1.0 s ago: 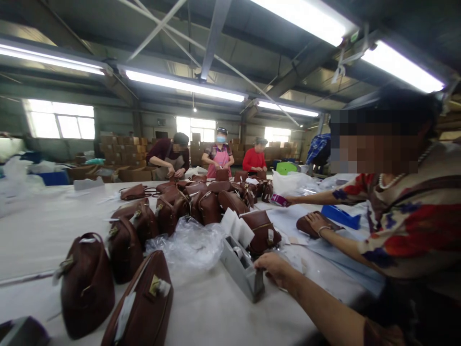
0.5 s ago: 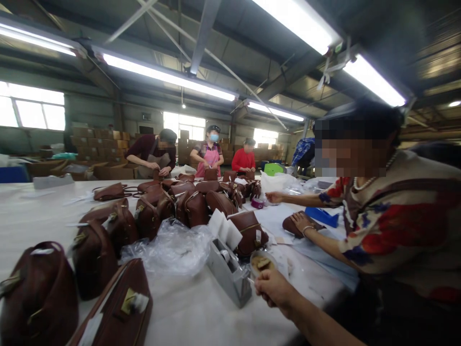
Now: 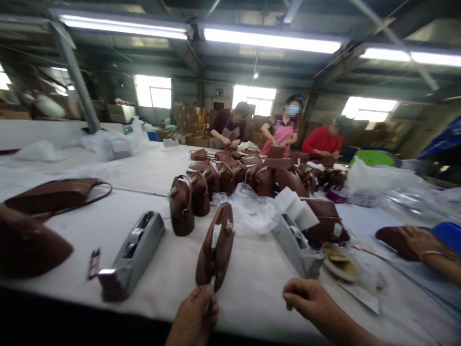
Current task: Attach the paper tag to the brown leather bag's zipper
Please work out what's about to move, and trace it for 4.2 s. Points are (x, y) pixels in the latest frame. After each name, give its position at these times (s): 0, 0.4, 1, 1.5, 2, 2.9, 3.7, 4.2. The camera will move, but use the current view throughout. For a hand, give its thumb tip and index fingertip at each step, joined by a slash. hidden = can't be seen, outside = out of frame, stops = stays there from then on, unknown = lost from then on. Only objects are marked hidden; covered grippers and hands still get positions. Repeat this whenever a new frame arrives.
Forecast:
brown leather bag: (215, 246) (210, 249) (210, 251) (210, 252) (210, 248) (206, 250) stops
right hand: (286, 300)/(287, 308) (218, 286)/(218, 298) unknown

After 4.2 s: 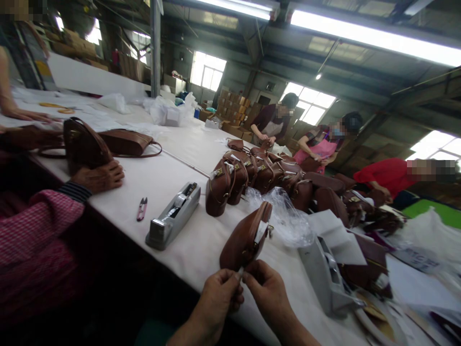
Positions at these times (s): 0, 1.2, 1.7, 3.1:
white paper tag: (240, 274) (241, 273) (241, 274) (240, 286)
left hand: (241, 271)/(238, 283) (239, 269)/(236, 281) (240, 272)/(237, 281) (244, 268)/(243, 271)

